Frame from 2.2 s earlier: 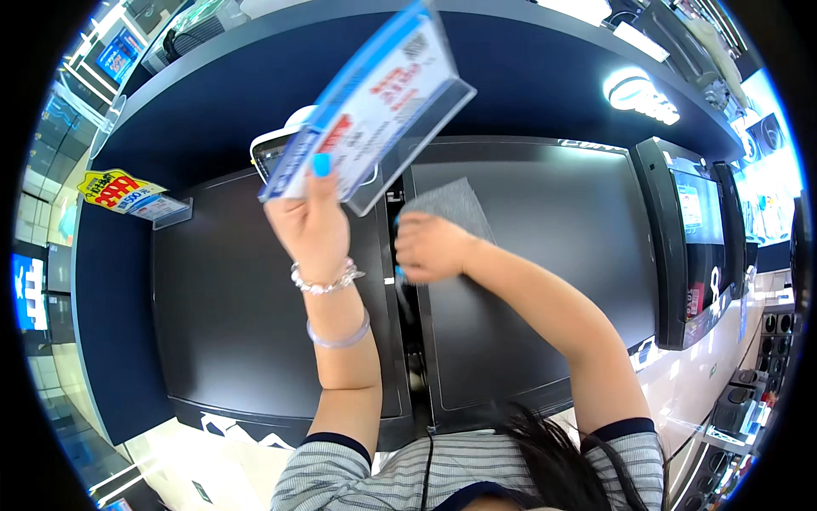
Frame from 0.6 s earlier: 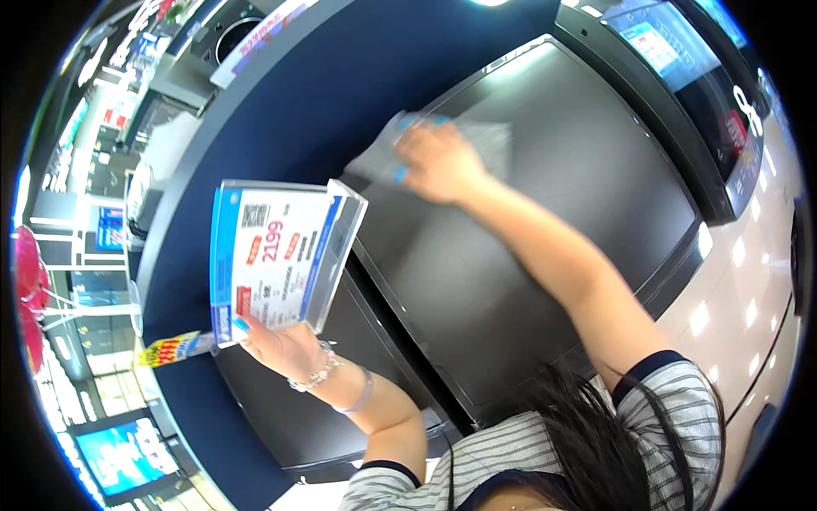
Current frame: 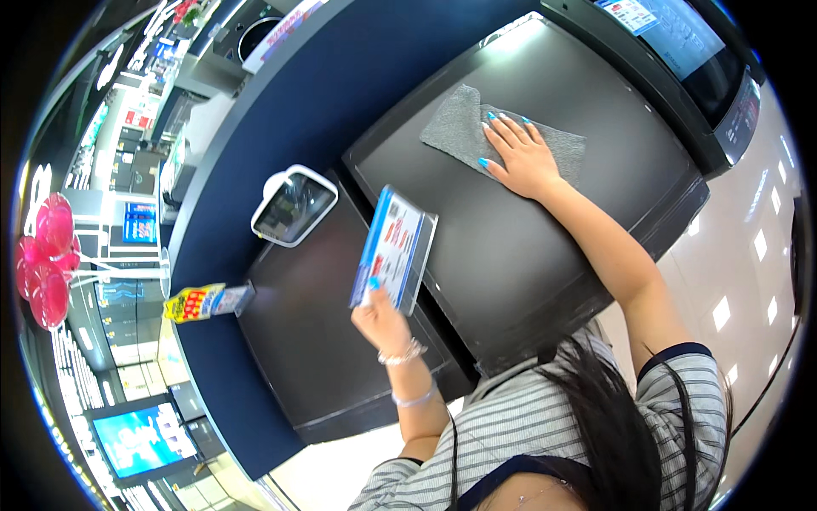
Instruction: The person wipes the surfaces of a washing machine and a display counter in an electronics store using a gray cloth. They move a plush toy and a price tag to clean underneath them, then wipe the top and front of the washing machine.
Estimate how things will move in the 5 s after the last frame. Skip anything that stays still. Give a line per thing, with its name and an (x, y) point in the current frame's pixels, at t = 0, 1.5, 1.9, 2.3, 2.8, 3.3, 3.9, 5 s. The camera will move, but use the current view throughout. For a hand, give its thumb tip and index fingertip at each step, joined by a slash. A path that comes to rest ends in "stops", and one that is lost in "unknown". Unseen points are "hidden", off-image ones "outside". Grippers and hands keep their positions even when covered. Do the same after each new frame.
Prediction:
gray cleaning cloth: (498, 138) (511, 275) (512, 231) (507, 297) (465, 308) (492, 212) (432, 313) (415, 268)
blue and white price tag in acrylic stand: (396, 250) (445, 257) (448, 256) (443, 254) (461, 261) (456, 286) (403, 262) (441, 307)
left hand: (375, 282)/(381, 273) (424, 299)/(436, 260) (422, 297)/(439, 259) (436, 291)/(417, 253) (417, 319)/(446, 285) (448, 351)/(443, 274) (391, 364)/(393, 310) (414, 314)/(428, 286)
right hand: (488, 162)/(490, 127) (482, 302)/(467, 277) (486, 258)/(470, 241) (507, 307)/(488, 292) (453, 396)/(442, 340) (448, 257)/(459, 201) (426, 385)/(405, 349) (462, 369)/(430, 269)

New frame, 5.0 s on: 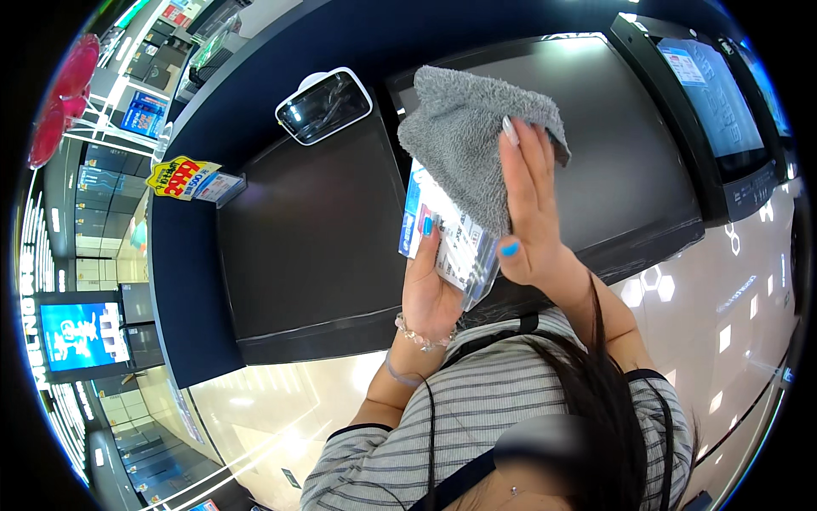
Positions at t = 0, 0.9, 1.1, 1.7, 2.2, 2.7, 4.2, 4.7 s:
gray cleaning cloth: (475, 141) (541, 223) (553, 229) (520, 263) (509, 260) (505, 262) (498, 247) (477, 220)
blue and white price tag in acrylic stand: (449, 230) (484, 218) (493, 226) (464, 258) (469, 271) (458, 263) (460, 230) (438, 206)
left hand: (421, 227)/(442, 206) (476, 255)/(469, 233) (478, 255)/(480, 238) (398, 233)/(474, 208) (441, 278)/(484, 245) (429, 261)/(470, 219) (443, 253)/(478, 218) (403, 227)/(466, 202)
right hand: (486, 260)/(485, 150) (588, 181)/(568, 168) (581, 182)/(563, 179) (498, 360)/(514, 345) (524, 295)/(523, 262) (516, 267)/(516, 247) (490, 311)/(468, 283) (462, 283)/(446, 259)

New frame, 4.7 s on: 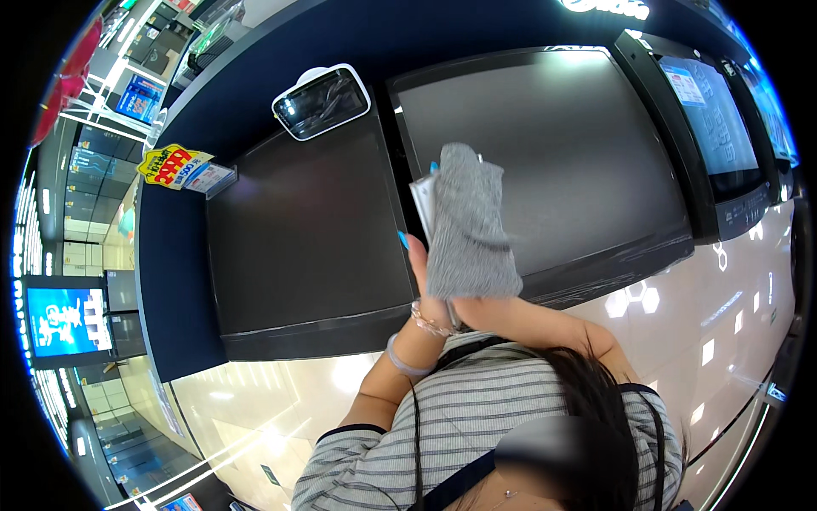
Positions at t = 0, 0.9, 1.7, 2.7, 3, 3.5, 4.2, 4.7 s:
gray cleaning cloth: (470, 227) (544, 254) (555, 104) (478, 54) (483, 56) (566, 53) (547, 182) (536, 198)
blue and white price tag in acrylic stand: (430, 211) (406, 215) (479, 94) (422, 66) stops
left hand: (396, 232)/(459, 208) (339, 214)/(404, 164) (498, 125)/(450, 119) (484, 108)/(506, 100) (480, 107)/(501, 99) (487, 107)/(506, 105) (443, 86)/(449, 87) (536, 244)/(529, 191)
right hand: (452, 290)/(437, 265) (544, 287)/(548, 274) (557, 95)/(547, 85) (478, 39)/(468, 37) (481, 39)/(470, 37) (604, 51)/(592, 31) (530, 202)/(531, 172) (557, 202)/(574, 178)

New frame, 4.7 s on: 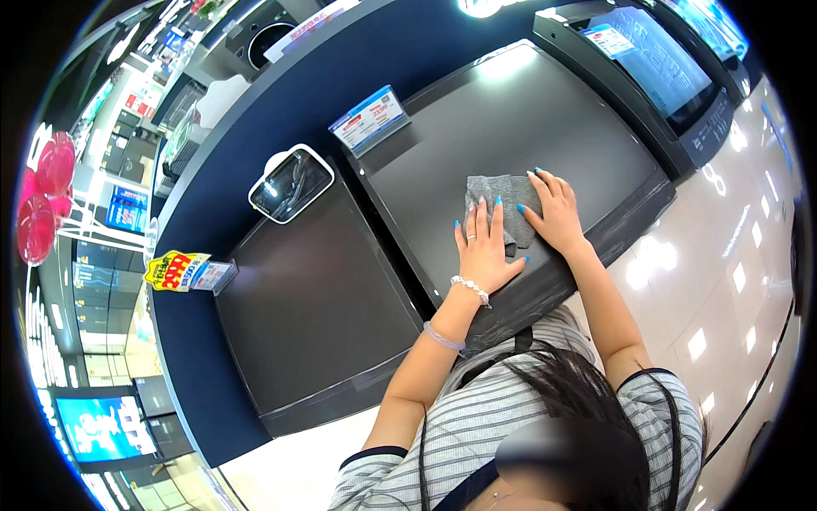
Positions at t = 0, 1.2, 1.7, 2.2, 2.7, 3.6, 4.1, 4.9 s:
gray cleaning cloth: (504, 208) (478, 171) (513, 271) (511, 288) (476, 256) (480, 256) (479, 240) (592, 235)
left hand: (519, 249)/(495, 204) (392, 197)/(416, 170) (466, 357)/(475, 328) (486, 343)/(468, 306) (446, 326)/(452, 301) (423, 310)/(432, 296) (449, 278)/(443, 242) (563, 296)/(575, 270)
right hand: (527, 204)/(534, 176) (551, 150)/(532, 136) (579, 279)/(567, 264) (521, 328)/(504, 306) (544, 265)/(516, 247) (555, 221)/(530, 214) (455, 261)/(442, 236) (610, 249)/(597, 217)

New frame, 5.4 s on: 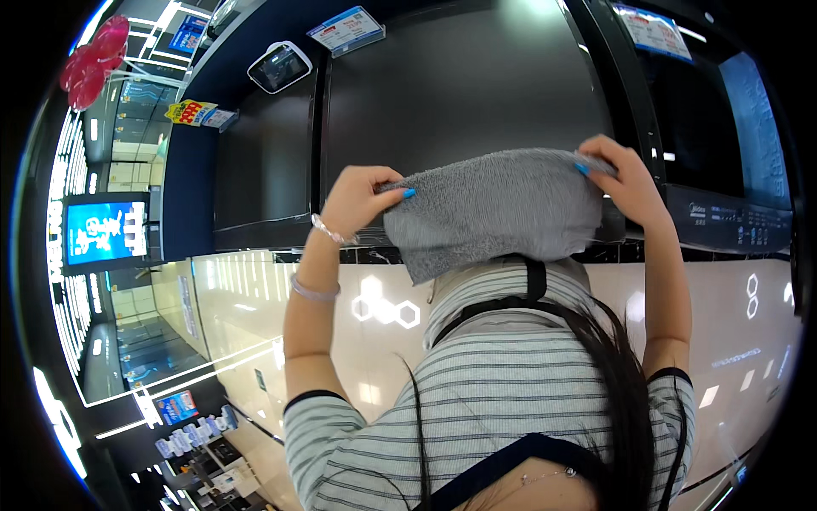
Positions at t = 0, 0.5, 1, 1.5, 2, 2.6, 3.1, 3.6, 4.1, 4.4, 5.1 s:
gray cleaning cloth: (495, 208) (449, 66) (428, 109) (427, 91) (440, 208) (531, 220) (539, 169) (522, 53) (442, 31) (442, 30) (540, 24)
left hand: (404, 194)/(402, 186) (351, 85)/(352, 75) (368, 144)/(362, 114) (419, 96)/(407, 72) (423, 238)/(424, 206) (505, 256)/(529, 232) (520, 201)/(543, 168) (510, 72)/(516, 46) (441, 36)/(425, 13) (445, 31)/(436, 9) (570, 33)/(562, 6)
right hand: (591, 177)/(580, 162) (547, 22)/(540, 16) (495, 114)/(476, 92) (443, 94)/(428, 75) (459, 228)/(441, 199) (558, 258)/(556, 219) (552, 195)/(559, 158) (530, 63)/(526, 37) (440, 25)/(433, 13) (442, 17)/(449, 14) (577, 25)/(568, 34)

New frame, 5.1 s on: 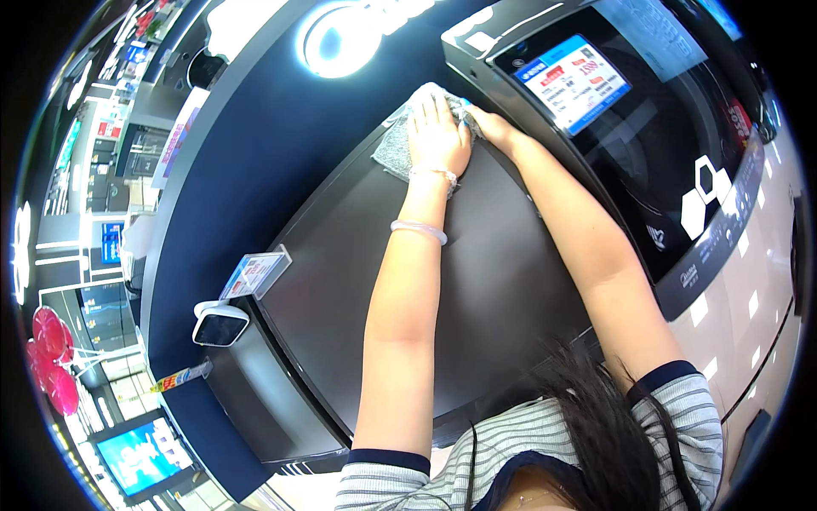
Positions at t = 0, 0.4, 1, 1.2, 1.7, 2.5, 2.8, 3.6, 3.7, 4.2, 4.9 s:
gray cleaning cloth: (425, 130) (480, 163) (553, 351) (552, 341) (471, 220) (443, 138) (468, 177) (569, 321) (564, 335) (466, 394) (478, 388)
left hand: (464, 123)/(436, 92) (526, 166)/(515, 136) (569, 383)/(577, 346) (558, 367)/(564, 335) (484, 248)/(461, 210) (478, 131)/(445, 101) (517, 174)/(493, 132) (601, 340)/(603, 311) (585, 353)/(592, 329) (458, 424)/(455, 412) (472, 424)/(469, 409)
right hand: (462, 102)/(456, 112) (523, 151)/(504, 151) (628, 358)/(637, 334) (551, 391)/(558, 359) (451, 217)/(469, 175) (439, 98)/(426, 106) (483, 125)/(469, 128) (611, 300)/(608, 274) (608, 312)/(616, 279) (483, 416)/(464, 395) (499, 413)/(475, 405)

